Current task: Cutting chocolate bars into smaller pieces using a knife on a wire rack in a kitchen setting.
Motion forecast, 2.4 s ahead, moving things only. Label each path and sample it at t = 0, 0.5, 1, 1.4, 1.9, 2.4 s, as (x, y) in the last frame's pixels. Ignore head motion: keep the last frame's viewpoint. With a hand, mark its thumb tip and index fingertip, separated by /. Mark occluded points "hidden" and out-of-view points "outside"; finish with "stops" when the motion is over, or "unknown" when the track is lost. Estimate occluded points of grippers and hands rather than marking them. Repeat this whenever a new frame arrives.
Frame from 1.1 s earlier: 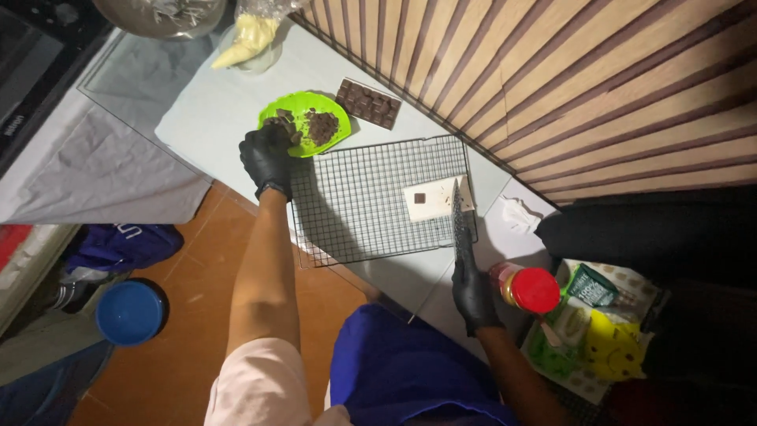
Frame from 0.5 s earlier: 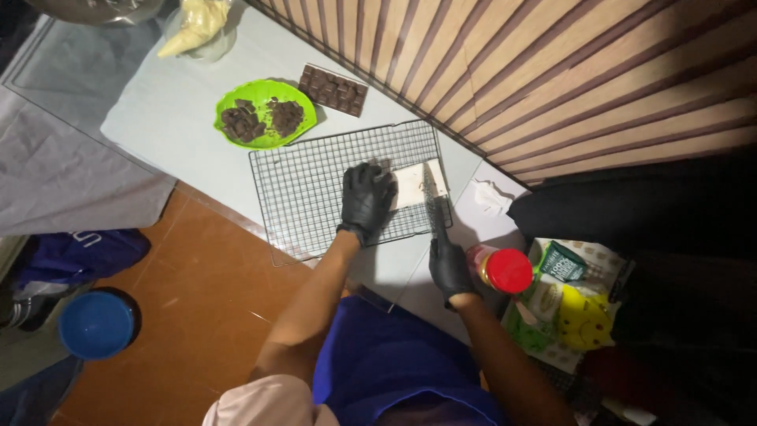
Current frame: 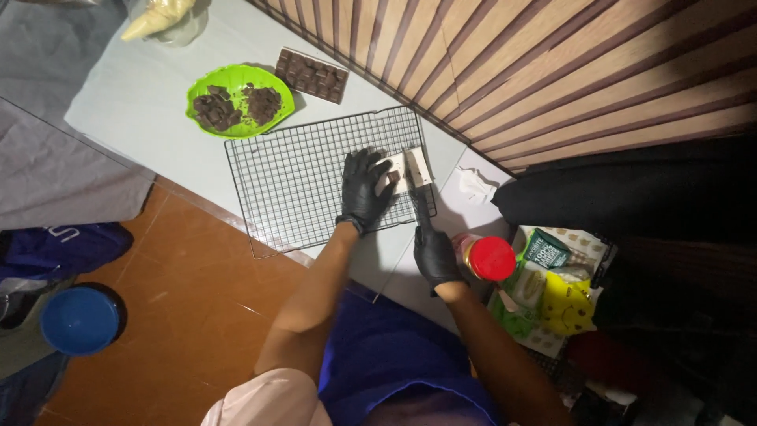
left hand: (399, 182)/(393, 164) (395, 181)/(397, 168) (396, 178)/(393, 170) (395, 179)/(393, 169) (400, 186)/(394, 161) (372, 174)/(370, 145)

